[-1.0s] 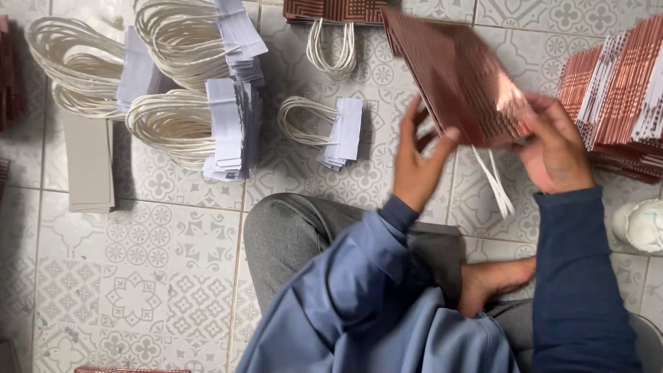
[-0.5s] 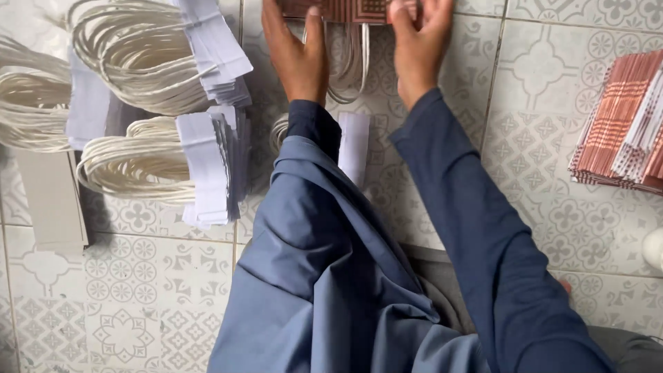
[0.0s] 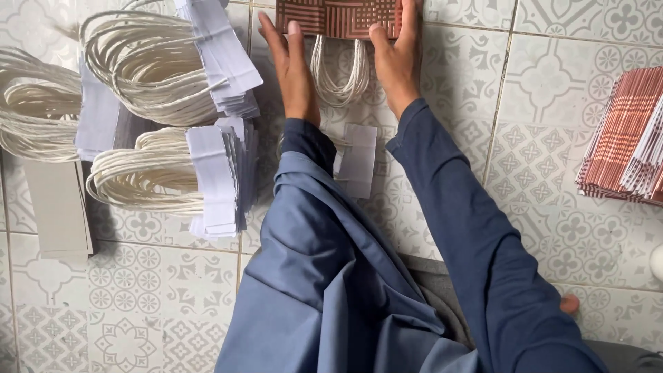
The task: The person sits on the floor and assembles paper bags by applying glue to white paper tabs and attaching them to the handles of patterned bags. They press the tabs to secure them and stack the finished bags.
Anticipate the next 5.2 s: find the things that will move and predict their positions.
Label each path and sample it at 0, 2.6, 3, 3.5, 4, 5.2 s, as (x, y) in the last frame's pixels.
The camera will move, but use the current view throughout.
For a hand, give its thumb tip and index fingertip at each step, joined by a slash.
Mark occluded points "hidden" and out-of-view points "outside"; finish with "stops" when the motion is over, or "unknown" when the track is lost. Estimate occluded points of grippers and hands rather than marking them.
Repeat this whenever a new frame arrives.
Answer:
copper patterned paper bag: (340, 16) (488, 120) stops
copper patterned paper bag with barcode: hidden outside (523, 227) (502, 213) stops
white cord handle with paper tab: hidden hidden hidden hidden (345, 153) (448, 198)
left hand: (291, 26)/(255, 14) (613, 192)/(634, 168) (409, 201)/(417, 174) (367, 174)/(368, 155) (297, 150)/(294, 118) (390, 182)/(393, 173)
right hand: (377, 28)/outside outside (595, 214)/(597, 198) (556, 219)/(554, 196) (368, 176)/(373, 151) (473, 213)/(486, 184)

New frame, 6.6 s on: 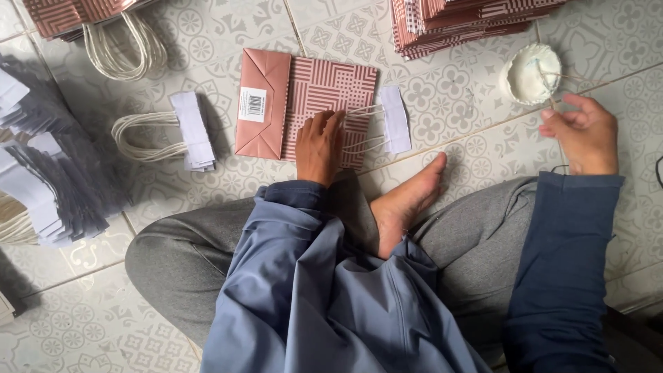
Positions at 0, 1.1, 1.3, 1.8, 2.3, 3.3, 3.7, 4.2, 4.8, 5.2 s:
white cord handle with paper tab: (384, 122) (383, 119) (383, 121) (382, 121) (383, 121) (382, 121) (381, 123) (382, 123) (359, 86) (318, 62)
white glue brush with blue tip: (547, 88) (409, 113) (419, 136) (412, 95) (414, 130) (417, 97) (406, 127) (413, 107) (471, 71) (416, 101)
left hand: (340, 128)/(342, 111) (368, 148)/(365, 110) (367, 148)/(365, 110) (366, 148)/(364, 111) (367, 147)/(364, 111) (368, 152)/(363, 112) (368, 150)/(363, 113) (367, 150)/(363, 115) (357, 114)/(333, 79) (332, 91)/(304, 53)
right hand: (548, 109)/(563, 95) (422, 120)/(414, 110) (431, 132)/(421, 129) (423, 96)/(415, 94) (423, 120)/(418, 124) (421, 99)/(412, 101) (416, 131)/(410, 135) (418, 107)/(412, 108) (504, 77)/(493, 74) (433, 117)/(423, 103)

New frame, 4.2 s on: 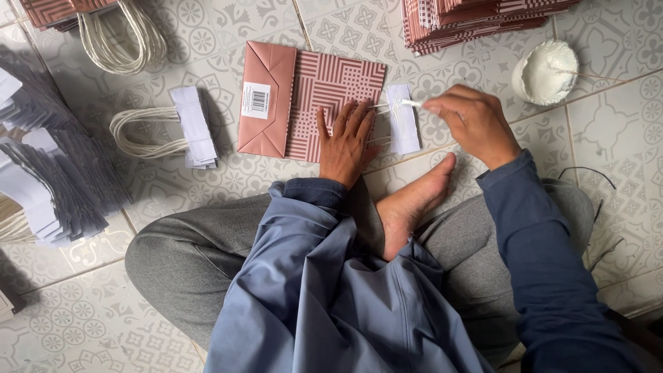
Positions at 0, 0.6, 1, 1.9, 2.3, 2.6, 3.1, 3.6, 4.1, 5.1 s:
white cord handle with paper tab: (391, 121) (371, 83) (327, 56) (325, 63) stops
white glue brush with blue tip: (425, 106) (493, 70) (430, 99) (417, 131) (435, 132) (422, 111) (431, 123) (436, 139) (438, 129) (436, 101)
left hand: (375, 148)/(372, 112) (367, 112)/(342, 75) (339, 87)/(312, 47) (386, 143)/(380, 109) stops
right hand: (431, 106)/(424, 107) (525, 78)/(513, 73) (446, 117)/(435, 102) (438, 145)/(428, 142) (457, 136)/(446, 131) (439, 123)/(432, 120) (450, 132)/(444, 129) (459, 141)/(451, 139) (463, 134)/(454, 132) (455, 113)/(445, 106)

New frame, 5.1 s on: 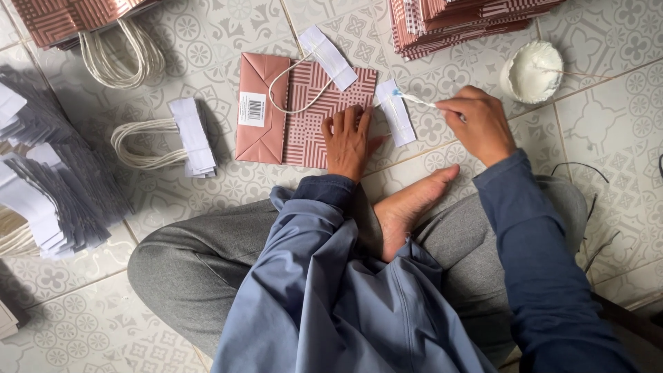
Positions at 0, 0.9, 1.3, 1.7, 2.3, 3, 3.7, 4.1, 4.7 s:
white cord handle with paper tab: (386, 116) (385, 118) (384, 119) (383, 118) (424, 120) (448, 111) (386, 125) (372, 121) (375, 127)
white glue brush with blue tip: (423, 102) (535, 83) (542, 83) stops
left hand: (380, 141)/(368, 110) (379, 139)/(367, 107) (382, 138)/(367, 110) (381, 139)/(367, 110) (418, 154)/(401, 114) (363, 143)/(344, 103) (345, 136)/(343, 136) (342, 131)/(340, 133) (349, 136)/(347, 135)
right hand: (444, 113)/(434, 107) (539, 106)/(554, 94) (558, 101)/(549, 97) (562, 111)/(572, 98) (470, 121)/(466, 102) (467, 105)/(459, 95) (401, 111)/(397, 105) (379, 103)/(380, 98) (382, 107)/(381, 107)

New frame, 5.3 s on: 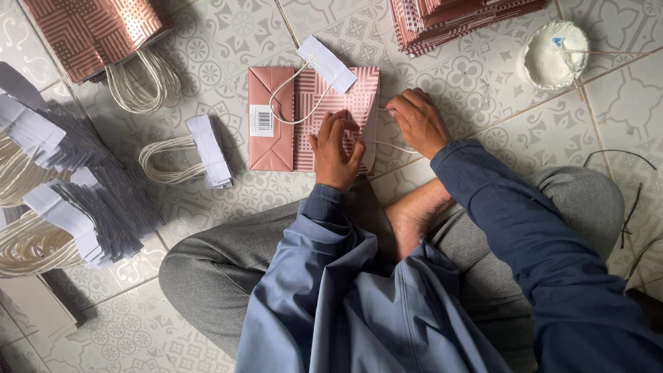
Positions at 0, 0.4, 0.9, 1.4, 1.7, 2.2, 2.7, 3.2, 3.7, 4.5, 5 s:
copper patterned paper bag with barcode: (313, 119) (312, 119) (313, 119) (313, 120) (313, 119) (314, 120) (314, 120) (314, 120) (314, 120) (314, 122) (297, 78)
white cord handle with paper tab: (314, 78) (314, 78) (314, 78) (314, 78) (314, 78) (314, 78) (314, 78) (314, 61) (345, 34) (384, 112) (401, 139)
white cord handle with paper tab: (384, 128) (384, 129) (384, 129) (385, 128) (387, 128) (397, 136) (403, 138) (411, 117) stops
left hand: (359, 140)/(356, 131) (360, 141)/(357, 131) (359, 140)/(358, 132) (361, 141)/(358, 133) (363, 140)/(359, 129) (369, 128)/(370, 113) (388, 128)/(383, 95) (381, 136)/(377, 121) (387, 127)/(381, 98) (333, 79)/(334, 66) (319, 66)/(323, 65)
right hand: (391, 108)/(389, 109) (390, 108)/(388, 110) (391, 107)/(387, 109) (391, 107)/(387, 109) (390, 107)/(387, 110) (391, 108)/(389, 110) (389, 110)/(386, 101) (278, 82)/(280, 76) (362, 81)/(372, 61) (371, 120)/(369, 114) (391, 153)/(373, 121)

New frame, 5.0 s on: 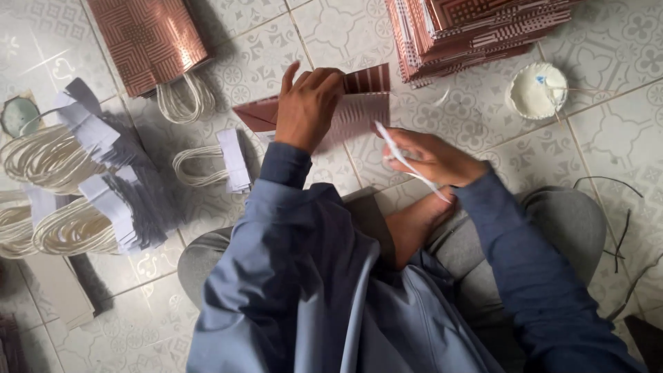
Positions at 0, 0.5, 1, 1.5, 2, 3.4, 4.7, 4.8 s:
copper patterned paper bag with barcode: (316, 104) (334, 128) (333, 128) stops
white cord handle with paper tab: (401, 156) (470, 126) (465, 127) (403, 152) (388, 136) (394, 158) stops
left hand: (335, 95)/(338, 94) (367, 173)/(363, 164) (377, 151)/(379, 121) (362, 141)/(361, 112) (359, 138)/(360, 114) (371, 146)/(370, 121) (373, 150)/(371, 124) (375, 152)/(371, 125)
right hand: (392, 168)/(378, 140) (465, 137)/(465, 135) (484, 130)/(486, 116) (431, 143)/(428, 137) (417, 128)/(412, 123) (406, 132)/(402, 131) stops

